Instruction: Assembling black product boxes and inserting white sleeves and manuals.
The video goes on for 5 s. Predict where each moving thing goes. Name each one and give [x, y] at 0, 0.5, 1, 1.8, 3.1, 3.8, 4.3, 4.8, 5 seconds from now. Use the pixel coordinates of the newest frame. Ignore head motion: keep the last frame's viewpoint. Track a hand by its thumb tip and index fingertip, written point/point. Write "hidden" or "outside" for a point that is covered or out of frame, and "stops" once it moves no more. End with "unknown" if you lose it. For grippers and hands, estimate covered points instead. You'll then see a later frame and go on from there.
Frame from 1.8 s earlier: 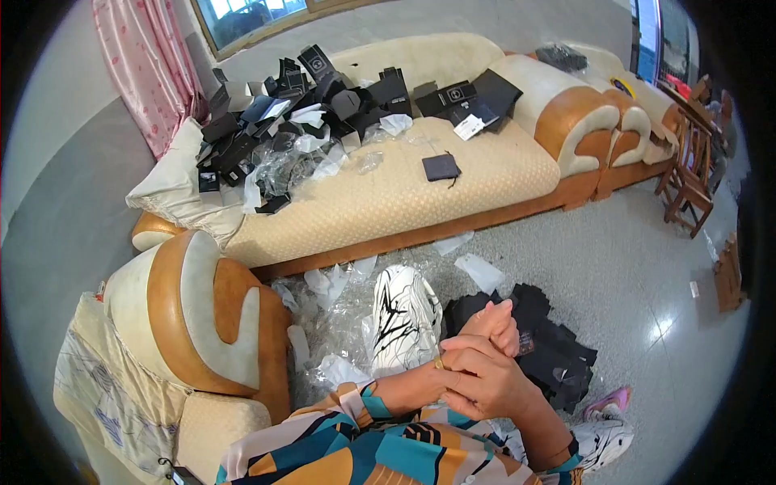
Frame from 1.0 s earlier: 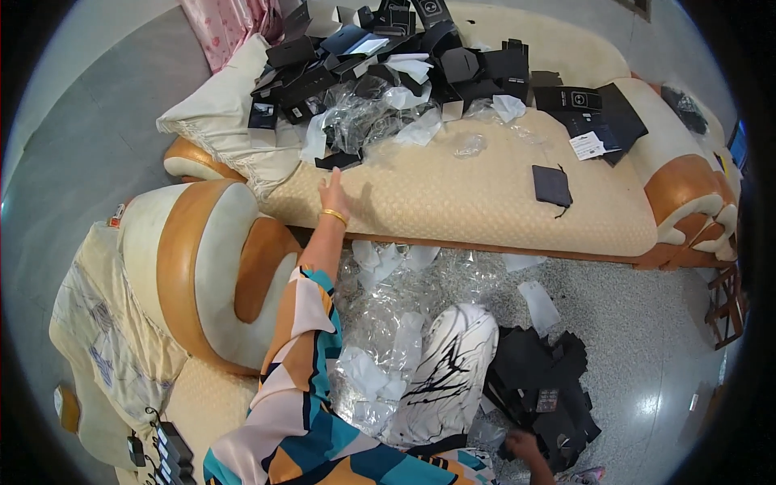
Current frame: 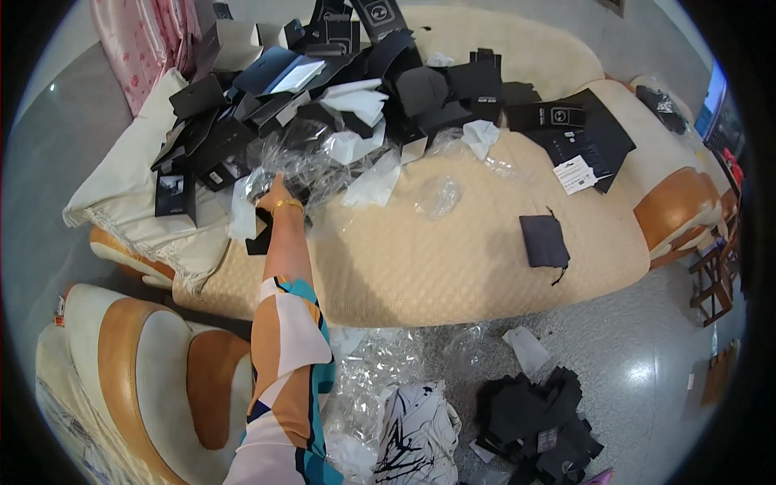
black box sleeve with white inside: hidden hidden hidden hidden [333, 354] [405, 441] hidden hidden outside
crumpled clear plastic wrap: [303, 164] [305, 161] [341, 185] [395, 206] hidden [436, 263] stops
left hand: [281, 173]/[261, 191] [279, 183]/[259, 201] [317, 208]/[290, 213] [374, 223]/[363, 221] [328, 368]/[314, 368] [337, 470]/[340, 463] unknown
right hand: outside outside outside [513, 482]/outside outside outside unknown

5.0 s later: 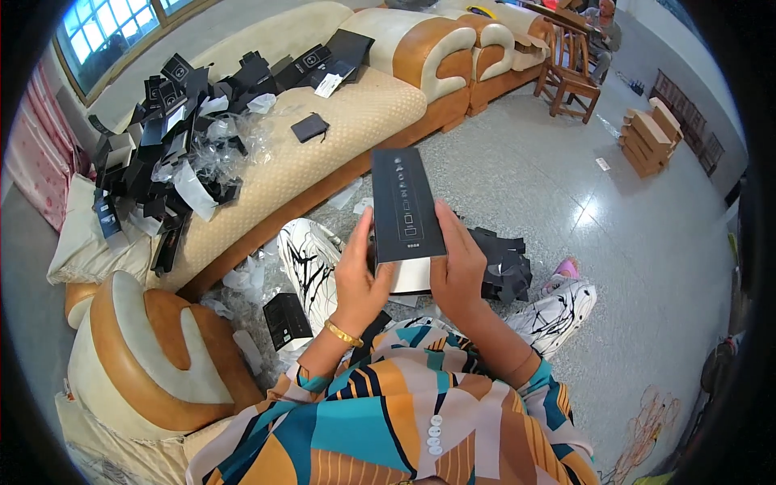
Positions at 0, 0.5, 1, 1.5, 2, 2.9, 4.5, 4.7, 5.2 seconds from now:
black box sleeve with white inside: [406, 209] [415, 216] [413, 234] [415, 324] [425, 318] [440, 289] [477, 279] [463, 298] [455, 319]
left hand: [390, 258]/[368, 211] [388, 257]/[401, 219] [390, 253]/[405, 225] [406, 306]/[405, 301] [407, 333]/[415, 324] [427, 277]/[426, 275] [451, 347]/[491, 309] [481, 274]/[487, 228] [475, 250]/[454, 262]
right hand: [438, 249]/[447, 205] [430, 252]/[425, 226] [428, 252]/[426, 230] [431, 317]/[431, 311] [436, 345]/[442, 340] [445, 285]/[448, 283] [493, 251]/[499, 245] [471, 265]/[482, 254] [464, 290]/[469, 263]

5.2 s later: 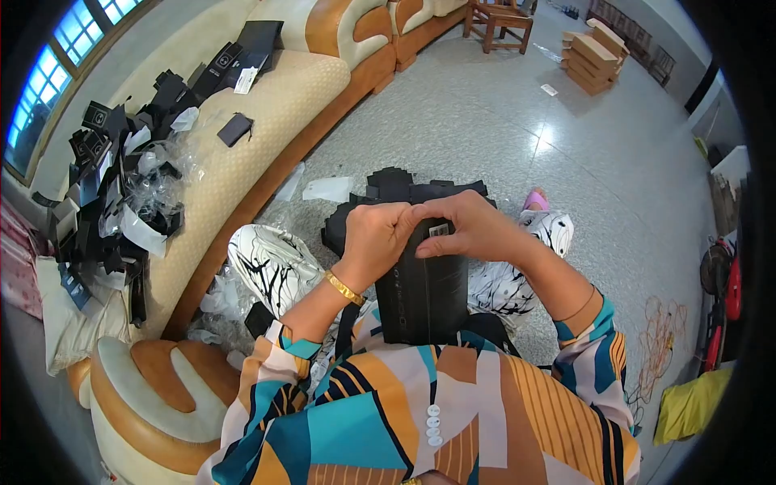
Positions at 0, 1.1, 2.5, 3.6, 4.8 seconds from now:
black box sleeve with white inside: [422, 285] [421, 284] [407, 279] [407, 266] [377, 269]
left hand: [423, 207]/[405, 224] [408, 209]/[395, 226] [365, 206]/[358, 227] [366, 186]/[367, 222] [279, 220]/[292, 250]
right hand: [422, 253]/[421, 222] [413, 271]/[421, 237] [450, 280]/[417, 257] [473, 221]/[472, 228] [444, 227]/[438, 221]

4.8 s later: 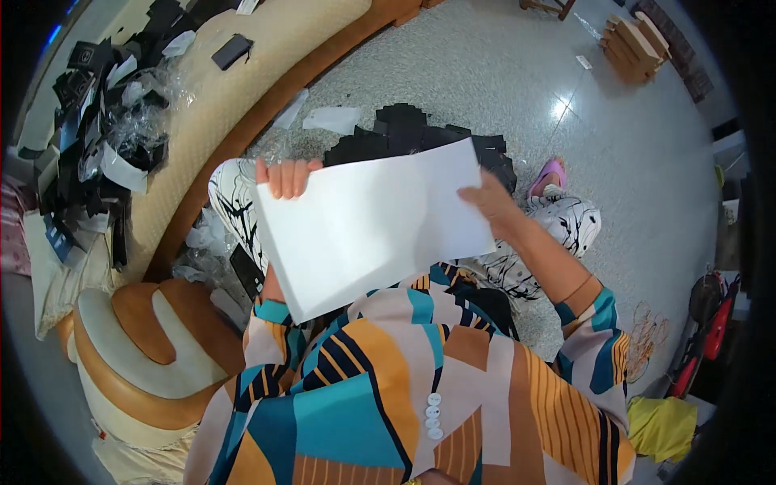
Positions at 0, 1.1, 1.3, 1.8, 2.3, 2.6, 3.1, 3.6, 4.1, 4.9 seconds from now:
black box sleeve with white inside: [376, 228] [449, 119] [454, 147] [440, 174] [447, 173] [447, 177] [452, 181] [453, 159] [459, 154] [459, 154]
black box sleeve with white inside: [246, 272] [246, 272] [246, 272] [246, 272] [246, 272] [246, 272] [246, 272] [246, 272] [245, 266] [181, 217]
left hand: [265, 161]/[277, 199] [375, 117]/[375, 112] [396, 129]/[395, 126] [395, 157]/[390, 156] [408, 155]/[416, 136] [428, 187]/[429, 161] [433, 198]/[434, 164] [421, 138]/[416, 118] [239, 272]/[248, 273] [181, 253]/[190, 250]
right hand: [460, 188]/[453, 180] [528, 123]/[528, 123] [519, 157]/[522, 158] [494, 186]/[501, 192] [482, 185]/[483, 170] [482, 187]/[485, 170] [488, 182]/[486, 158] [493, 172]/[484, 156] [488, 191]/[482, 187] [482, 207]/[476, 203]

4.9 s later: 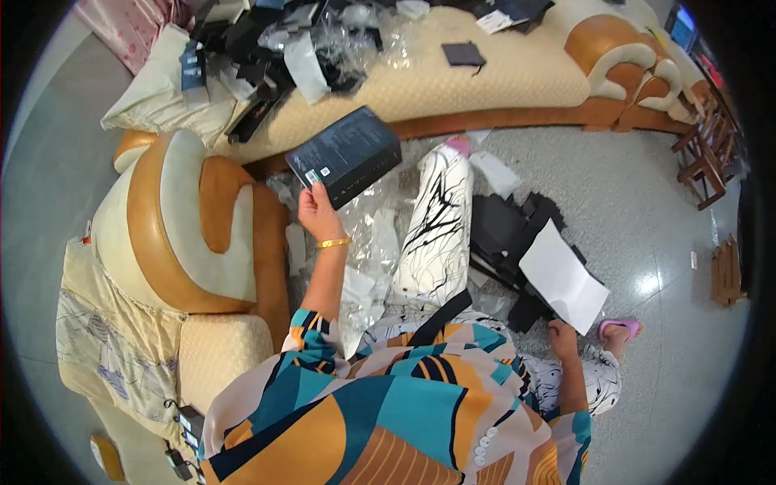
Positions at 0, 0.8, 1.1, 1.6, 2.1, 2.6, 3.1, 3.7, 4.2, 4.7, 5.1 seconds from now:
black box sleeve with white inside: [344, 158] [525, 326] [520, 329] [513, 327] [520, 323] [521, 306] [501, 321] [517, 277] [532, 231] [508, 244] [500, 254]
left hand: [316, 185]/[324, 189] [584, 259]/[557, 260] [579, 264]/[547, 267] [574, 260]/[542, 265] [566, 239]/[533, 250] [492, 165]/[486, 204] [458, 240]/[463, 238] [459, 235]/[459, 231] [488, 187]/[471, 192] [468, 206]/[453, 213] [463, 213]/[450, 217]
right hand: [555, 328]/[553, 321] [538, 301]/[562, 263] [535, 318]/[546, 284] unknown

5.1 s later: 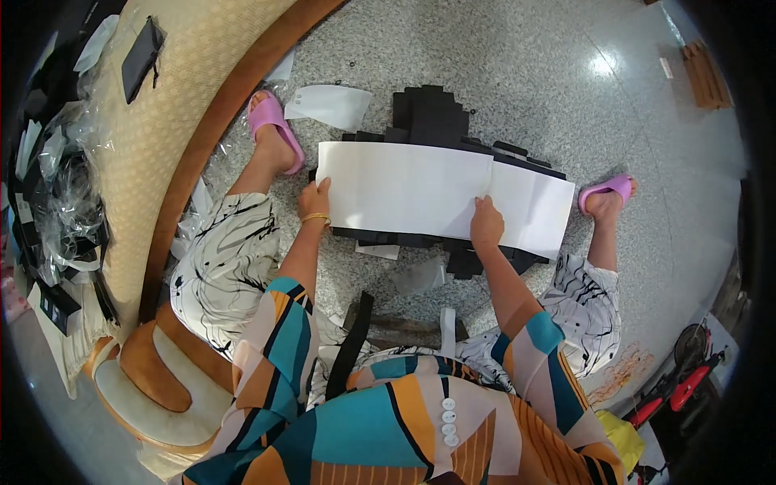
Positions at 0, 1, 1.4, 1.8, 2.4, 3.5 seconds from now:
black box sleeve with white inside: [405, 190] [403, 192] [395, 194] [388, 197] [394, 196] [396, 185]
left hand: [330, 178]/[321, 187] [419, 227]/[417, 167] [416, 230]/[412, 170] [416, 231]/[412, 173] [410, 229]/[405, 170] [421, 225]/[414, 161]
right hand: [478, 199]/[483, 207] [477, 204]/[488, 199] [460, 202]/[478, 175] [458, 207]/[479, 179] unknown

